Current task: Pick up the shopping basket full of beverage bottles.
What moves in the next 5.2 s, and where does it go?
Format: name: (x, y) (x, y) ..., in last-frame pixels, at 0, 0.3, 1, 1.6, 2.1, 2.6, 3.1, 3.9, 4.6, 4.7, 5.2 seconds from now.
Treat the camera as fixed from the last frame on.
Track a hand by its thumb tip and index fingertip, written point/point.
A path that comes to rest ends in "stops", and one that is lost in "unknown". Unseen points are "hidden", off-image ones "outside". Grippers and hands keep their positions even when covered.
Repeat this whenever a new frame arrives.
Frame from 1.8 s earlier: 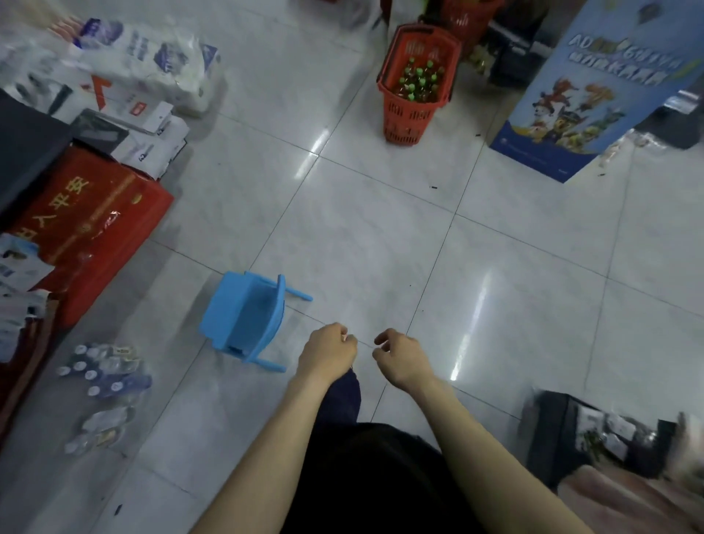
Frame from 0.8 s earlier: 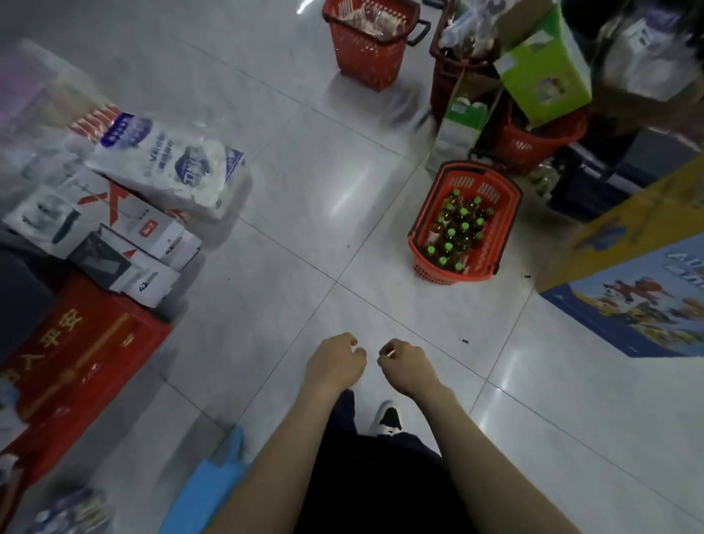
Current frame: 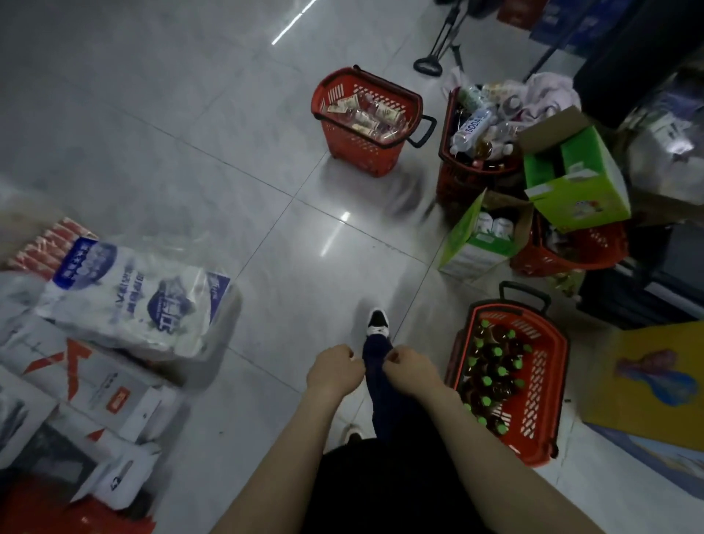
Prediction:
red shopping basket with clear bottles: (366, 121) (366, 121) (366, 121) (366, 121) (366, 121) (366, 127) (364, 127) (347, 87) (345, 129) (343, 143) (317, 204)
left hand: (358, 360)/(360, 367) (352, 240)/(349, 252) (325, 95)/(323, 94) (329, 49)/(326, 58) (317, 68)/(314, 75) (332, 84)/(328, 90) (332, 82)/(329, 89) (307, 25)/(300, 33) (357, 49)/(358, 49) (365, 65)/(368, 65) (379, 157)/(391, 155)
right hand: (389, 365)/(389, 371) (378, 247)/(379, 255) (356, 94)/(358, 102) (382, 70)/(382, 79) (400, 103)/(400, 110) (406, 120)/(411, 126) (404, 119)/(407, 126) (392, 61)/(398, 88) (342, 145)/(335, 163) (328, 163)/(321, 179) (239, 213)/(228, 222)

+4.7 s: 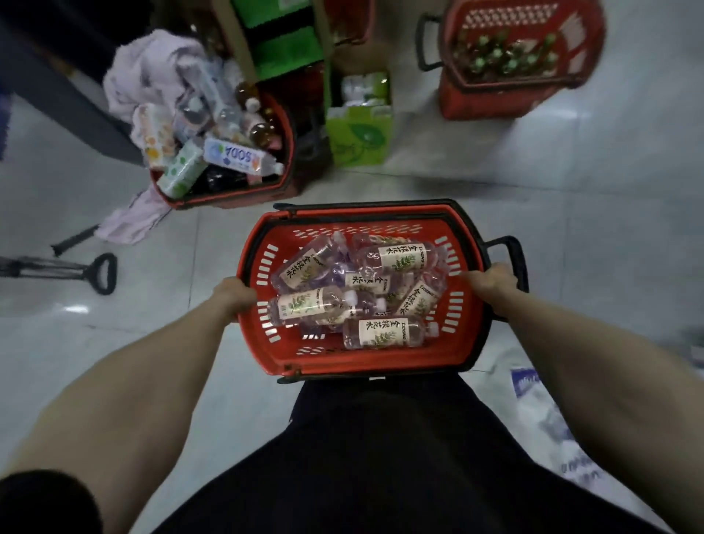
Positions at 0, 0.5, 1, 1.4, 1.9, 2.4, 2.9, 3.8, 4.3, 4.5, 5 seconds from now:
red shopping basket with clear bottles: (364, 291) (477, 283) (548, 263) (607, 239) outside outside outside outside outside outside outside
left hand: (264, 299)/(253, 298) (416, 212)/(397, 203) (537, 168)/(527, 161) (596, 133)/(576, 126) outside outside outside outside outside outside outside
right hand: (460, 272)/(473, 277) (578, 353)/(583, 363) (614, 361)/(617, 376) (690, 334)/(696, 350) outside outside outside outside outside outside outside

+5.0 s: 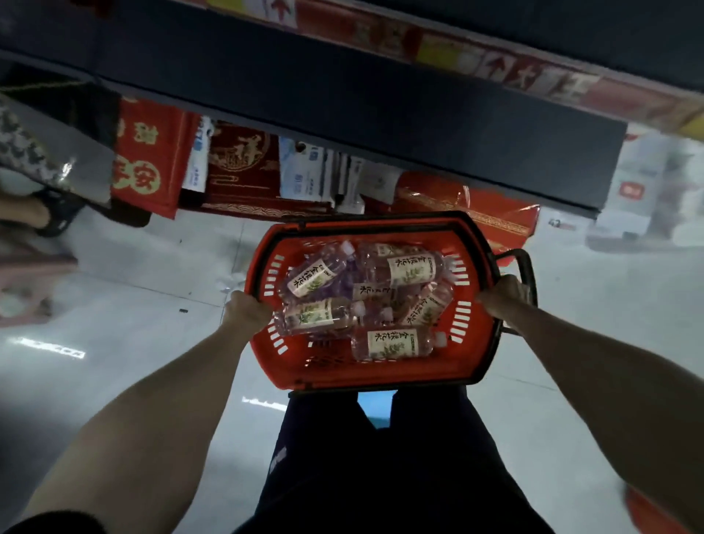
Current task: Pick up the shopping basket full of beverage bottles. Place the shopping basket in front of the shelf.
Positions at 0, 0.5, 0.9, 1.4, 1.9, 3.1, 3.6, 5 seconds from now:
red shopping basket with clear bottles: (374, 303) (408, 305) (416, 296) (411, 290) (412, 286) (409, 297) stops
clear bottle with cream herbal label: (407, 269) (407, 269) (407, 269) (407, 269) (407, 269) (431, 281) (432, 297) (442, 309)
left hand: (274, 298)/(255, 306) (328, 288)/(310, 295) (349, 278)/(335, 286) (346, 274)/(339, 279) (347, 279)/(337, 276) (410, 279)/(411, 260) (420, 285)/(420, 269) (431, 297)/(432, 270)
right hand: (478, 297)/(492, 297) (497, 324)/(503, 327) (492, 315)/(497, 318) (485, 308)/(487, 310) (481, 302)/(487, 305) (430, 289)/(425, 280) (433, 289)/(435, 273) (436, 285)/(427, 285)

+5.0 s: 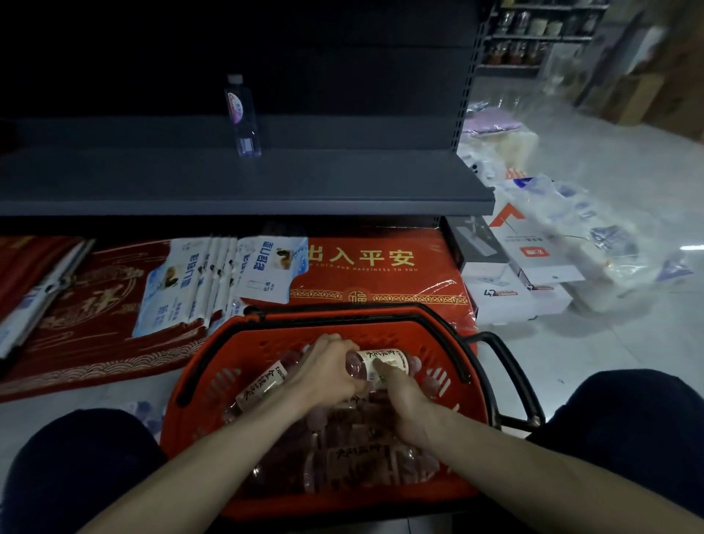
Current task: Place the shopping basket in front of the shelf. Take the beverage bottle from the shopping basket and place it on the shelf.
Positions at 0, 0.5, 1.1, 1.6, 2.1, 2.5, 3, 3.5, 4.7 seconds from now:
clear bottle with cream herbal label: (382, 364) (368, 298) (348, 285) (338, 267) (307, 203) (321, 296) (343, 306) (319, 286) outside
clear bottle with cream herbal label: (412, 422) (412, 422) (412, 422) (412, 422) (412, 422) (412, 422) (412, 414) (385, 333) outside
left hand: (372, 386)/(358, 346) (369, 334)/(339, 296) (344, 284)/(329, 252) (331, 274)/(322, 238) (317, 205)/(310, 181) (337, 296)/(318, 278) (359, 310)/(337, 284) (336, 291)/(310, 257) outside
right hand: (370, 362)/(362, 379) (369, 301)/(366, 312) (360, 281)/(354, 258) (354, 288)/(351, 233) (332, 224)/(328, 162) (372, 324)/(371, 317) (400, 422)/(400, 416) (371, 333)/(394, 307) outside

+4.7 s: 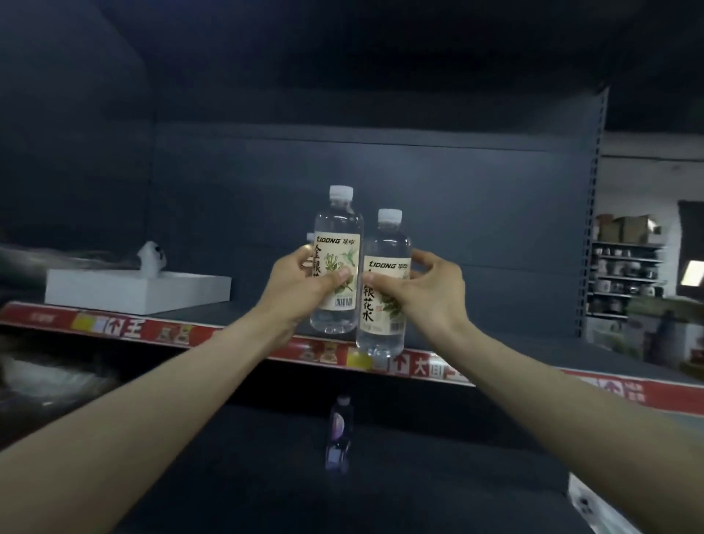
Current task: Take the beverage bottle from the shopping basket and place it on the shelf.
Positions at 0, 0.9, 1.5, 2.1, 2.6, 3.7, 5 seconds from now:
clear bottle with cream herbal label: (336, 262) (336, 281) (338, 276) stops
clear bottle with cream herbal label: (384, 288) (373, 284) (368, 280) (368, 281) (375, 283) stops
left hand: (349, 275)/(334, 255) (348, 326)/(327, 318) (346, 319)/(324, 310) (350, 316)/(321, 309) (359, 320)/(349, 331) outside outside
right hand: (362, 277)/(393, 256) (357, 325)/(384, 312) (354, 316)/(382, 304) (353, 322)/(373, 319) (356, 328)/(373, 330) outside outside

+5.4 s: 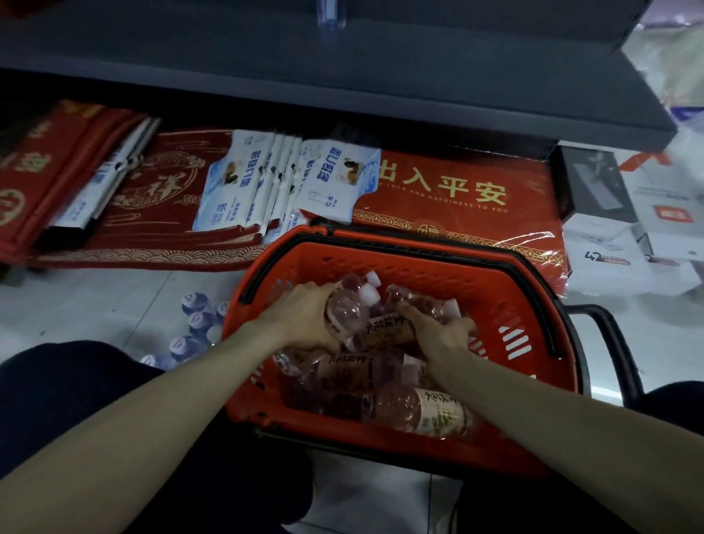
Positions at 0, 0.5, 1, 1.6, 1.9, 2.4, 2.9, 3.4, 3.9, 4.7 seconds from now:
clear bottle with cream herbal label: (333, 322) (351, 290) (353, 302) (347, 297) (350, 247) outside hidden hidden hidden outside
clear bottle with cream herbal label: (391, 329) (408, 294) (395, 302) (392, 298) (405, 252) outside hidden hidden outside outside
left hand: (343, 355)/(340, 304) (379, 290)/(368, 284) (374, 322)/(356, 278) (350, 325)/(351, 279) (368, 271)/(349, 219) (349, 3)/outside unknown
right hand: (403, 300)/(442, 314) (393, 265)/(410, 241) (381, 300)/(388, 273) (383, 326)/(400, 258) (392, 275)/(415, 201) (424, 15)/outside unknown

